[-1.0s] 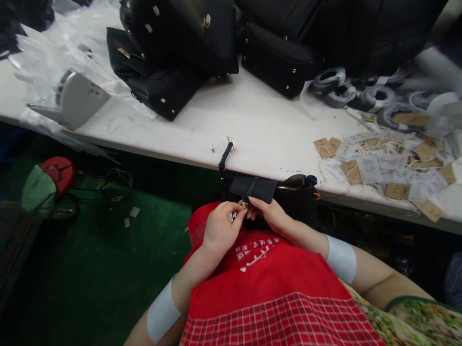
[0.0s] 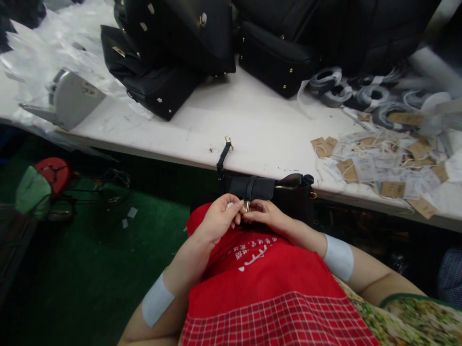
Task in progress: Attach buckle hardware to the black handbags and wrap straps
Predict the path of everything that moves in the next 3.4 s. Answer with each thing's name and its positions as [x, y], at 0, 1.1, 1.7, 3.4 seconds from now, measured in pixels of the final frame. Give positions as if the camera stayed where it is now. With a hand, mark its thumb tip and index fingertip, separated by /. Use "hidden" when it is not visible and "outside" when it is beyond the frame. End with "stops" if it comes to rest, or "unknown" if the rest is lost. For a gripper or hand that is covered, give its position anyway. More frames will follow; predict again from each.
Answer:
small silvery wad of film: [230, 206] [235, 207] [237, 205] [228, 186]
left hand: [244, 202]/[239, 208] [251, 207]/[246, 209] [255, 203]/[244, 203] [231, 189]/[232, 187]
right hand: [244, 213]/[244, 213] [255, 204]/[250, 207] [254, 208]/[253, 214] [267, 210]/[254, 204]

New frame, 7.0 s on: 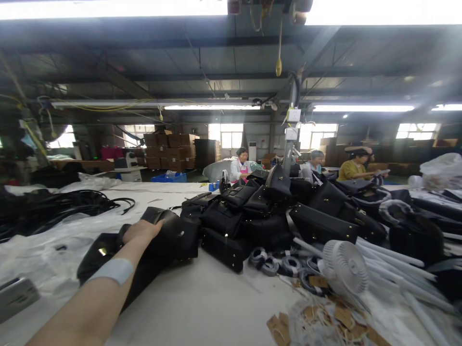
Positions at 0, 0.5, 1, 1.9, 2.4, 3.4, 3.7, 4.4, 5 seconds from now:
black handbag with gold hardware: [167, 235] [173, 295] outside outside outside outside outside outside outside

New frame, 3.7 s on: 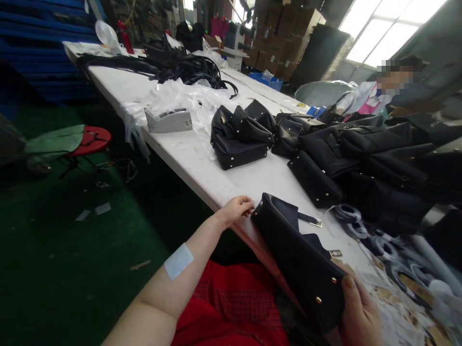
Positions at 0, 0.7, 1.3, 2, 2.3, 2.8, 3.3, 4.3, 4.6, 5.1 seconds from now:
black handbag with gold hardware: [296, 258] [298, 255] [297, 252] [297, 253] [297, 251] [303, 258] [280, 314] [289, 331] [282, 328] [283, 324]
small silvery wad of film: hidden hidden hidden hidden hidden hidden [261, 231] [278, 298] [274, 301] [276, 289]
left hand: [256, 203]/[253, 207] [265, 200]/[259, 204] [269, 199]/[263, 201] [259, 197]/[261, 201] [263, 203]/[266, 205] [251, 191]/[249, 191] [271, 235]/[271, 235] [292, 301]/[291, 304] [286, 311]/[289, 301] [289, 296]/[289, 299]
right hand: [343, 278]/[332, 267] [341, 275]/[330, 265] [341, 275]/[325, 264] [337, 276]/[324, 262] [338, 277]/[323, 265] [322, 284]/[316, 268] outside [300, 304]/[290, 296] [301, 308]/[290, 288] [300, 308]/[290, 287]

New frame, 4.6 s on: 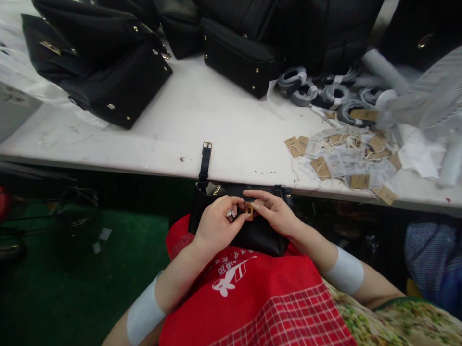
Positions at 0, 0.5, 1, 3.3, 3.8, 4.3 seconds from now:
black handbag with gold hardware: [110, 88] [110, 88] [110, 88] [110, 88] [113, 84] [128, 84]
left hand: [244, 213]/[244, 205] [243, 202]/[243, 204] [245, 208]/[243, 216] unknown
right hand: [252, 205]/[243, 195] [252, 205]/[243, 195] [249, 224]/[242, 194] [297, 128]/[293, 130] unknown

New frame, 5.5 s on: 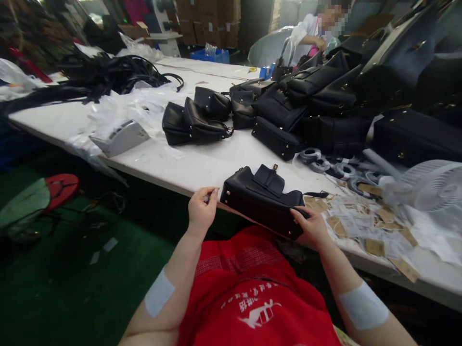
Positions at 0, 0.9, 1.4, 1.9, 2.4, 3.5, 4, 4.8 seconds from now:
black handbag with gold hardware: [263, 200] [264, 193] [275, 190] [279, 191] [287, 206] [276, 249] [264, 253] [266, 250]
small silvery wad of film: [206, 198] [261, 223] [276, 222] [251, 214] [224, 206] [232, 228] [230, 229] [239, 248]
left hand: [218, 191]/[219, 191] [272, 225]/[273, 223] [285, 220]/[287, 219] [290, 228]/[289, 232] [236, 203]/[234, 199] [246, 225]/[245, 227] [246, 226]/[246, 229] [252, 246]/[249, 248]
right hand: [291, 211]/[290, 212] [289, 204]/[281, 203] [290, 205]/[282, 204] [290, 205]/[281, 205] [301, 242]/[284, 237] [266, 220]/[267, 227] [254, 253]/[254, 260] [257, 245]/[257, 253]

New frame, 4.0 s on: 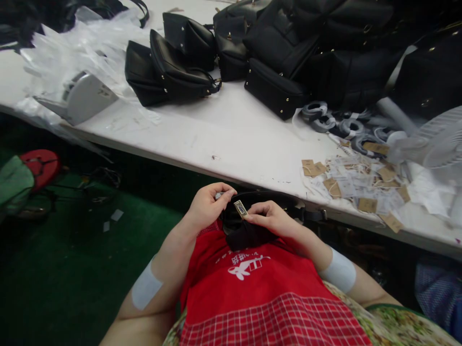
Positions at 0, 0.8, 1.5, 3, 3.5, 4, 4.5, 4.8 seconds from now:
small silvery wad of film: [218, 196] [228, 214] [235, 218] hidden hidden hidden [219, 198] hidden
left hand: [235, 192]/[235, 196] [242, 211]/[239, 214] [246, 213]/[245, 218] [242, 217]/[248, 211] [242, 220]/[245, 219] [239, 220]/[246, 213] [231, 195]/[233, 198] [241, 213]/[246, 209]
right hand: [244, 218]/[245, 224] [247, 210]/[248, 217] [248, 210]/[247, 215] [252, 215]/[252, 219] [250, 217]/[251, 221] [251, 214]/[250, 218] [249, 216]/[249, 221] [250, 212]/[250, 217]

